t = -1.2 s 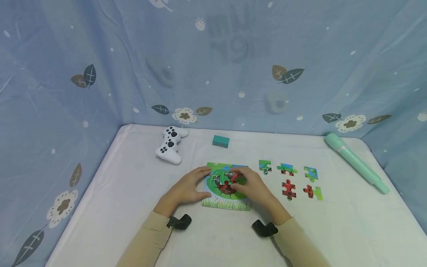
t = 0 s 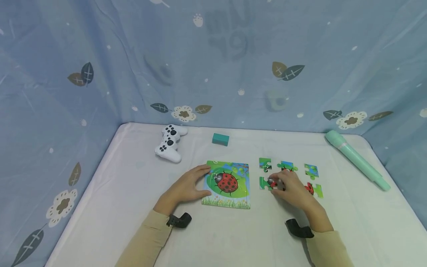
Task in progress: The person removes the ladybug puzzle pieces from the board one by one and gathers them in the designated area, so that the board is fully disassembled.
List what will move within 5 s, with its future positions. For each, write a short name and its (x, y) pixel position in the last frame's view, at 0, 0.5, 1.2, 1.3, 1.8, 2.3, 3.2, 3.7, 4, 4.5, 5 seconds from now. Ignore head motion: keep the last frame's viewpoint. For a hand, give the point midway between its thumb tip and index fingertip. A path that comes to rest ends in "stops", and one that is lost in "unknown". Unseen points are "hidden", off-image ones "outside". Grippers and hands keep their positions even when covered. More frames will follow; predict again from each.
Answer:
lime and white corner puzzle piece: (243, 200) (243, 200) (243, 200) (243, 200) (242, 199) (242, 199) (250, 199) (257, 196) (277, 194) (312, 205) (318, 209)
left hand: (212, 181) (212, 181) (227, 196) (229, 198) stops
right hand: (273, 186) (263, 185) (241, 196) (240, 197) (240, 198) (244, 195) (255, 201) (261, 198) (280, 198) (316, 210) (323, 212)

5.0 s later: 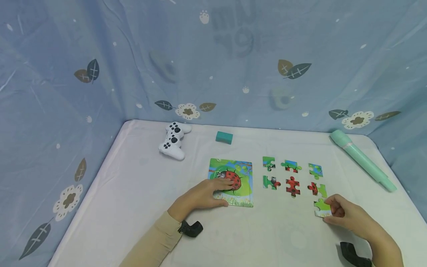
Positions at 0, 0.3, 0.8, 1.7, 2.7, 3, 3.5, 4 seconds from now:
right hand: (327, 212) (328, 211) (318, 196) (234, 197) stops

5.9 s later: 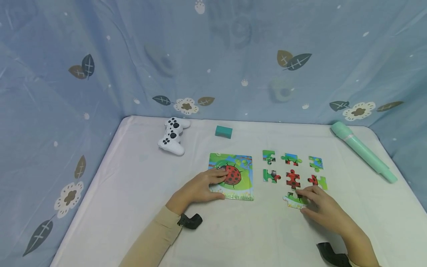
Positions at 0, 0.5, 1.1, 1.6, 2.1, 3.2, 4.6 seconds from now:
green leaf and grass corner puzzle piece: (216, 189) (216, 189) (216, 189) (215, 188) (215, 187) (215, 187) (270, 194)
right hand: (301, 203) (281, 193) (227, 189) (221, 190) (221, 188) (221, 190) (276, 198)

